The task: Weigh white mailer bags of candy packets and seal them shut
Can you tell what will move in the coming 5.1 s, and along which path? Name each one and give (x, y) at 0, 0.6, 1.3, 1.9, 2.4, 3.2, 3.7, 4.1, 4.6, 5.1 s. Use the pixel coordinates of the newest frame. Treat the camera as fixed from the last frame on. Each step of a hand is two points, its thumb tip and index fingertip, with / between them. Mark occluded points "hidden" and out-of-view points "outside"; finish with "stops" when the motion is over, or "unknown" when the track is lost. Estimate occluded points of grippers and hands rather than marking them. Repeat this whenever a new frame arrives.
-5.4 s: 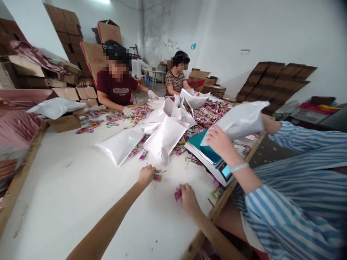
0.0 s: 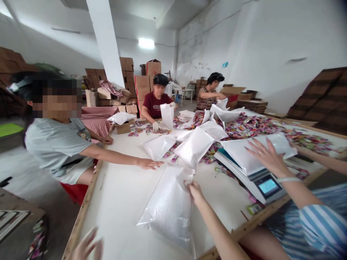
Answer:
white mailer bag: hidden (141, 201) (148, 191) (148, 200) (145, 201) (109, 217) (119, 237) (113, 234) (115, 243) (114, 256)

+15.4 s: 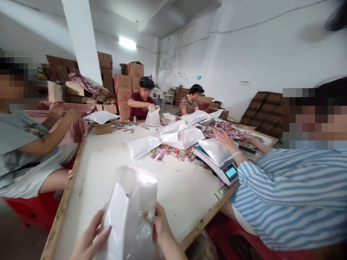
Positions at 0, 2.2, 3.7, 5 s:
white mailer bag: (132, 215) (115, 214) (101, 157) (101, 157)
white mailer bag: (216, 152) (216, 152) (173, 193) (120, 213)
left hand: (109, 223)/(110, 214) (124, 189)/(128, 189) (118, 177)/(119, 169) (118, 189)/(116, 195)
right hand: (146, 215)/(146, 210) (184, 253)/(186, 250) (183, 179)/(184, 179) (129, 205)/(130, 193)

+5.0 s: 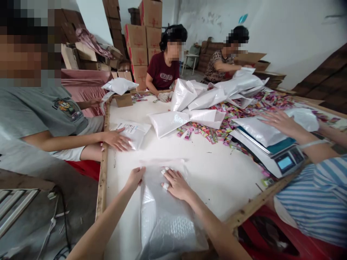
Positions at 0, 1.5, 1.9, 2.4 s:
white mailer bag: (167, 209) (168, 205) (162, 182) (168, 185)
left hand: (149, 165)/(148, 170) (156, 171)/(155, 172) (142, 174)/(142, 171) (138, 175)/(137, 173)

